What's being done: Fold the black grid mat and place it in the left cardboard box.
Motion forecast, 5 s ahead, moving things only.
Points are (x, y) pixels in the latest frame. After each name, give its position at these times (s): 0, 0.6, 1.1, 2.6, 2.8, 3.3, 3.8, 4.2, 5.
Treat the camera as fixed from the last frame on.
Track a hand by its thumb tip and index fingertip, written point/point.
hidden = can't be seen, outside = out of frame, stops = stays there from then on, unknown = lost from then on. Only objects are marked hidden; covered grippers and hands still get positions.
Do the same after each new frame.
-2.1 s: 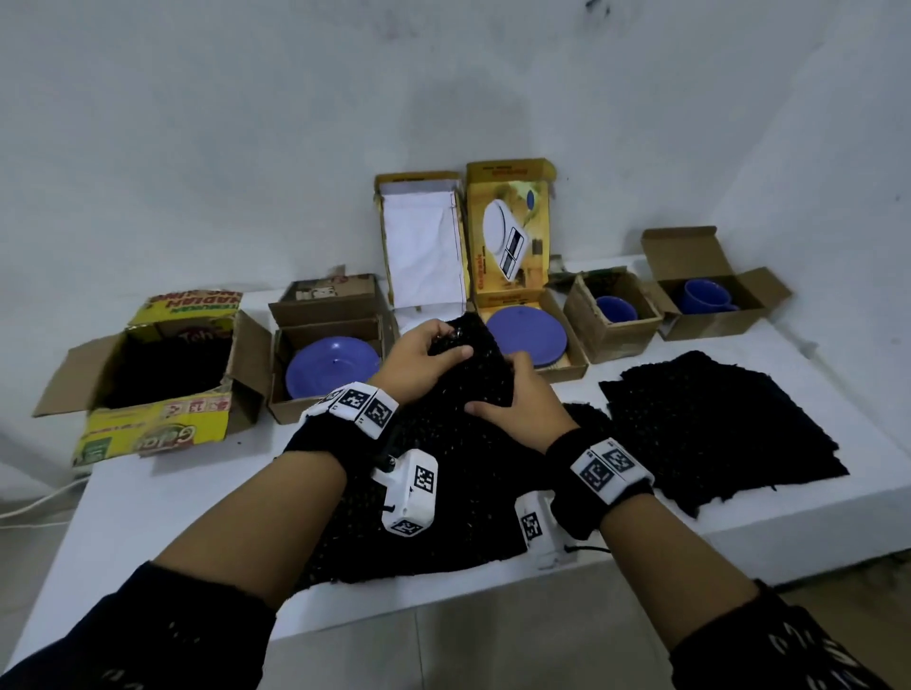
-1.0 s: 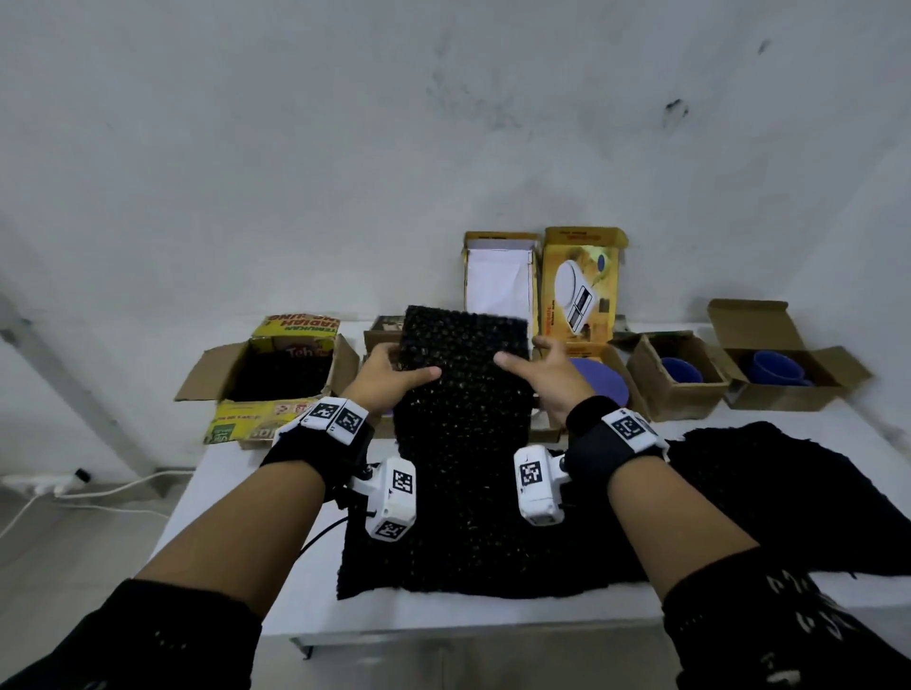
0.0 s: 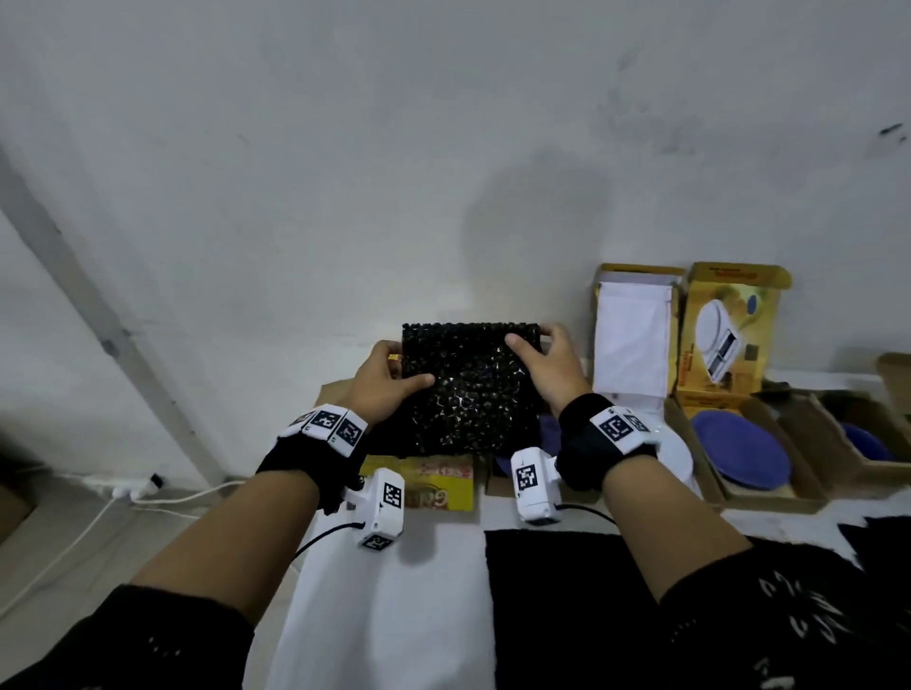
cardboard box with yellow printed flaps: (424, 477) (424, 477) (424, 477) (424, 477) (397, 427) (405, 437) (404, 437) (394, 430) (395, 418)
black grid mat: (470, 388) (378, 389) (370, 382) (365, 388) (375, 394) (375, 394) (375, 394) (375, 394) hidden
left hand: (434, 379)/(408, 355) (387, 415)/(381, 379) (394, 420)/(382, 389) (375, 410)/(352, 372) (338, 410)/(307, 398) (382, 409)/(379, 397) (368, 432)/(363, 403) (367, 424)/(350, 402) (356, 376)/(348, 368)
right hand: (502, 336)/(527, 332) (439, 399)/(449, 386) (398, 433)/(414, 443) (413, 430)/(425, 416) (361, 463)/(372, 443) (458, 415)/(465, 413) (472, 429)/(489, 430) (455, 437)/(433, 417) (437, 414)/(459, 406)

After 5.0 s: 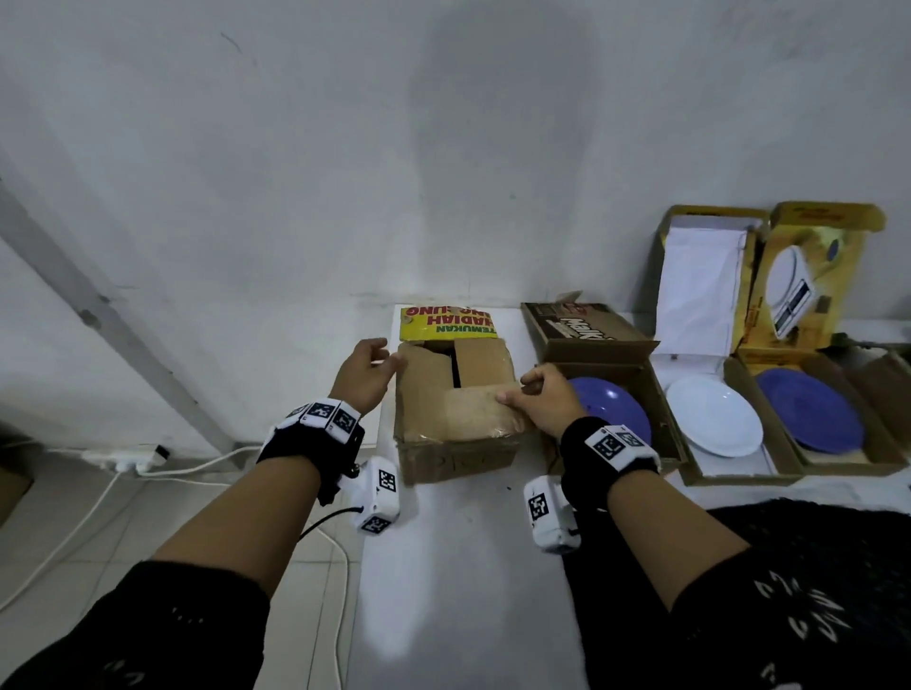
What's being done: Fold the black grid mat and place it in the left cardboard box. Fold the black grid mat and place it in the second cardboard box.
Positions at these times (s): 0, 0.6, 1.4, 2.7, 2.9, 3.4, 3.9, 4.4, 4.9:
left hand: (399, 351)/(385, 340) (397, 322)/(416, 336) (422, 387)/(412, 356) (420, 383)/(415, 357) (430, 381)/(415, 355) (413, 391)/(413, 355) (647, 421)/(649, 397) (790, 584)/(758, 532) (812, 530)/(802, 523)
right hand: (496, 392)/(518, 381) (503, 386)/(524, 402) (453, 375)/(513, 368) (491, 382)/(512, 380) (478, 380)/(514, 369) (500, 382)/(511, 382) (703, 432)/(709, 436) (819, 589)/(831, 564) (857, 564)/(847, 504)

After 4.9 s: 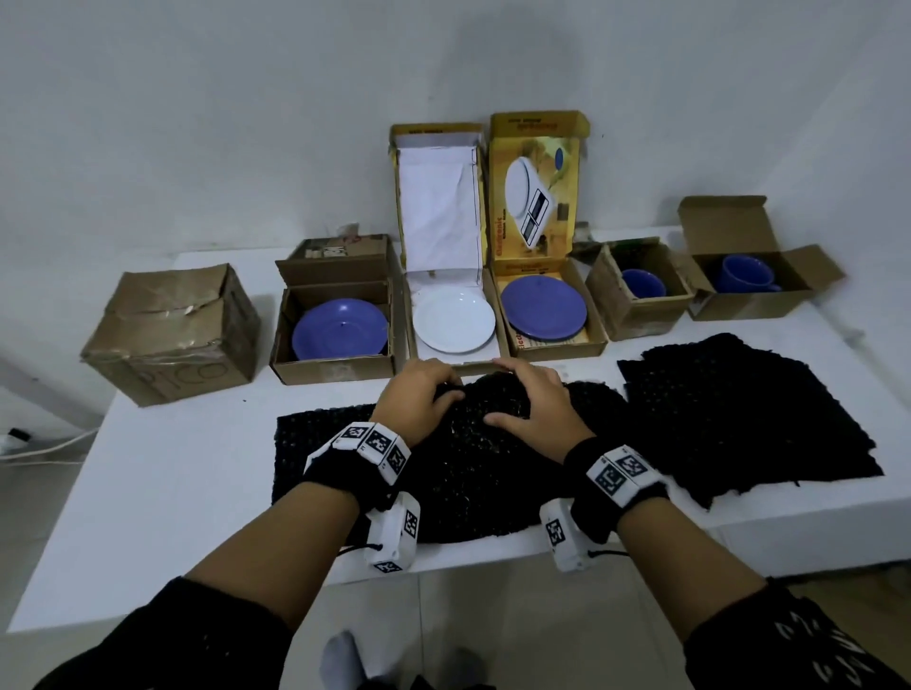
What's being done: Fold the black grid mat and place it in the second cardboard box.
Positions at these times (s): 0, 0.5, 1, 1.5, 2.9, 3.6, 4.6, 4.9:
small black grid mat piece: (481, 405) (435, 358) (360, 322) (332, 310) (367, 305) (371, 300) (380, 305) (380, 305)
left hand: (459, 392)/(457, 389) (415, 357)/(410, 344) (346, 308)/(353, 305) (318, 296)/(318, 287) (292, 337)/(291, 315) (289, 335)/(291, 317) (380, 357)/(380, 343) (450, 449)/(446, 411)
right hand: (486, 414)/(492, 368) (452, 343)/(459, 339) (378, 298)/(386, 295) (341, 288)/(343, 272) (374, 309)/(378, 308) (392, 343)/(393, 327) (417, 348)/(420, 344) (471, 462)/(494, 435)

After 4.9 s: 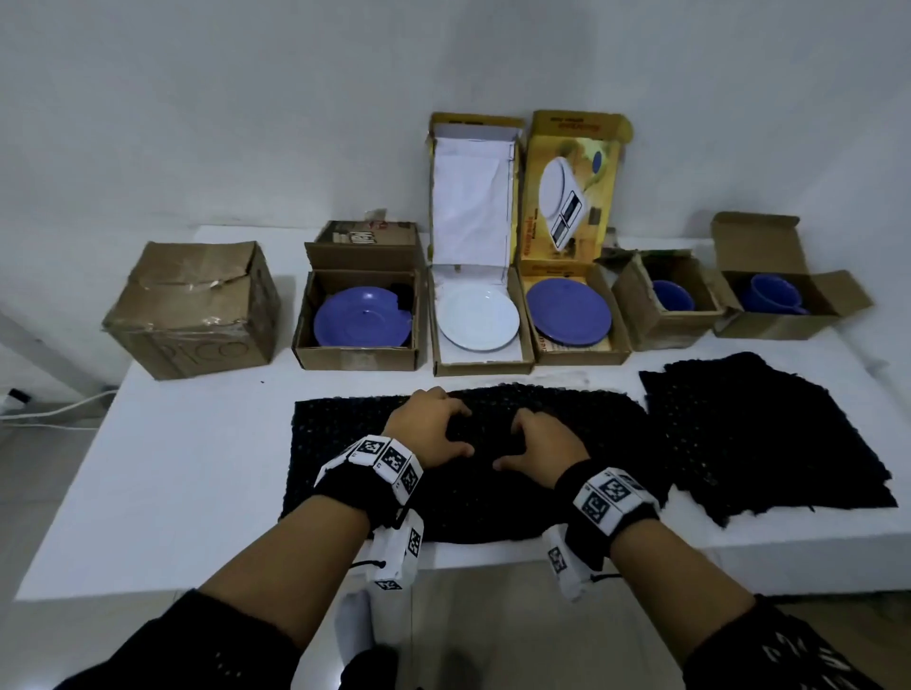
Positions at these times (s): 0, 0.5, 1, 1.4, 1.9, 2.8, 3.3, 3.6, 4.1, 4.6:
small black grid mat piece: hidden (488, 403) (428, 342) (391, 331) (359, 307) (344, 292) (352, 282) (332, 290) stops
left hand: (471, 448)/(468, 409) (480, 403)/(475, 394) (428, 357)/(420, 323) (378, 343)/(380, 319) (346, 292)/(342, 287) (331, 283)/(339, 284) (355, 292)/(349, 283) (444, 350)/(439, 339) (473, 443)/(467, 412) (482, 387)/(480, 384)
right hand: (492, 462)/(515, 437) (504, 420)/(510, 384) (446, 359)/(449, 355) (390, 323)/(390, 293) (358, 290)/(357, 288) (402, 307)/(416, 305) (411, 308)/(421, 305) (473, 354)/(484, 352) (504, 457)/(519, 432) (501, 406)/(537, 365)

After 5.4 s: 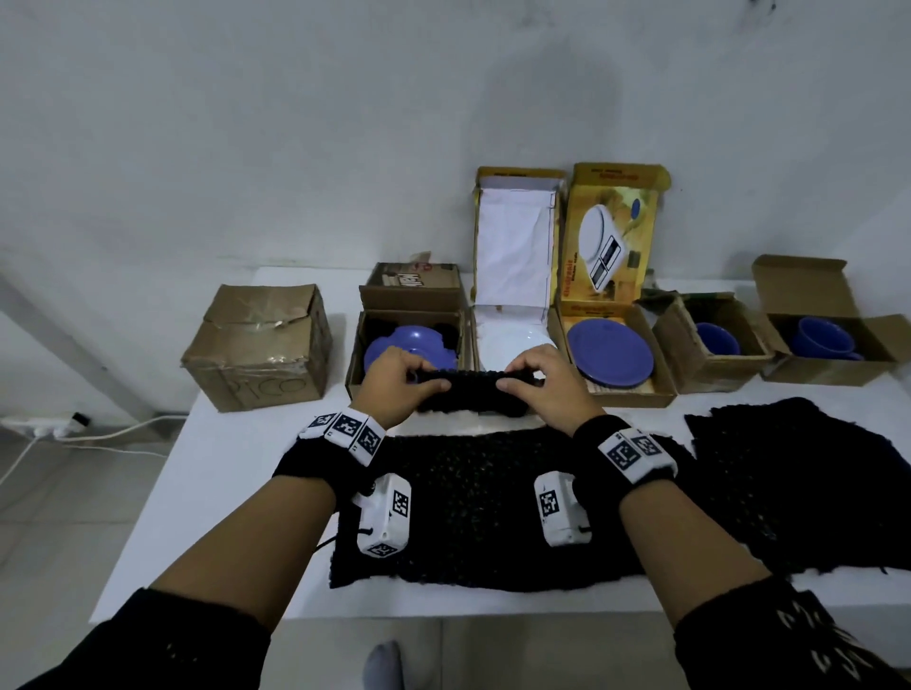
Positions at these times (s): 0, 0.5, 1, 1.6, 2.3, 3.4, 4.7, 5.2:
small black grid mat piece: (474, 391) (431, 357) (440, 345) (443, 380) stops
small black grid mat piece: hidden hidden hidden hidden hidden (536, 453) (394, 359) (386, 354)
left hand: (448, 384)/(438, 384) (423, 341)/(416, 333) (394, 337)/(396, 336) (352, 372)/(350, 356) (362, 372)/(350, 362) (516, 460)/(509, 450) (386, 353)/(381, 347) (387, 337)/(389, 335)
right hand: (500, 381)/(507, 375) (439, 344)/(441, 336) (434, 341)/(440, 331) (431, 403)/(434, 380) (436, 397)/(437, 384) (539, 465)/(560, 425) (419, 341)/(431, 325) (402, 343)/(403, 331)

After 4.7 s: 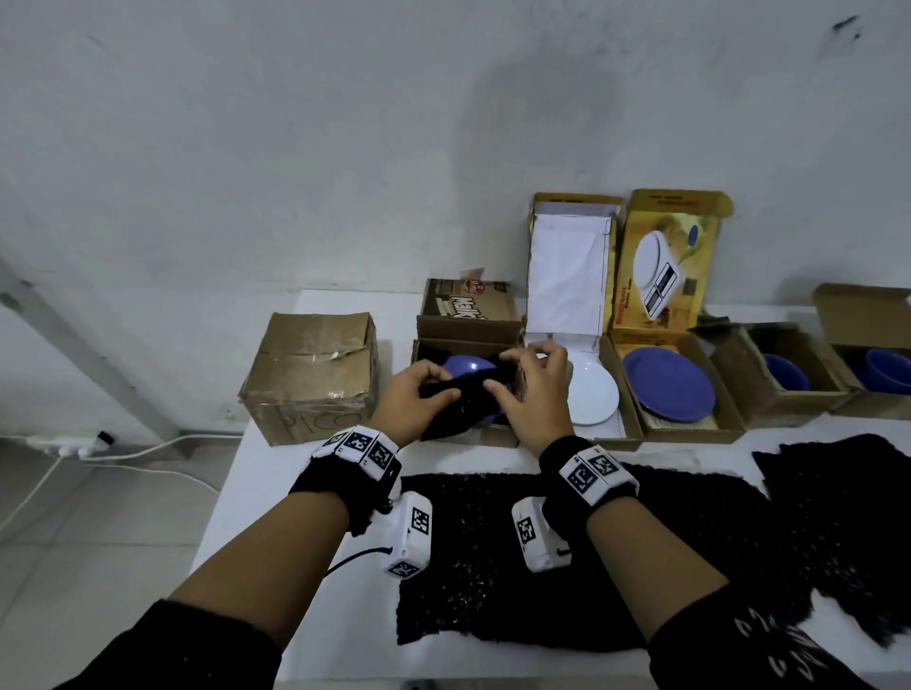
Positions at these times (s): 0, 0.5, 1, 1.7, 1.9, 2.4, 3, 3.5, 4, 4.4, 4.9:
small black grid mat piece: (467, 400) (456, 393) (434, 397) (433, 413) (428, 414) (433, 415) (440, 417) hidden hidden hidden hidden
black grid mat: hidden hidden hidden hidden hidden hidden (621, 522) (640, 493) (576, 424) (514, 415) (473, 400)
left hand: (455, 392)/(450, 385) (453, 374)/(456, 371) (421, 400)/(433, 391) (418, 442)/(416, 423) (426, 423)/(423, 417) (420, 421)/(424, 406) (588, 534)/(573, 481) (611, 489)/(598, 464) (550, 406)/(512, 381) (493, 390)/(488, 351) (461, 366)/(445, 347)
right hand: (489, 379)/(501, 361) (469, 380)/(472, 368) (517, 409)/(522, 392) (500, 414)/(510, 405) (502, 416)/(510, 406) (519, 421)/(522, 412) (648, 558)/(673, 524) (671, 493)/(698, 481) (595, 430)/(634, 402) (548, 399)/(545, 372) (509, 363)/(510, 365)

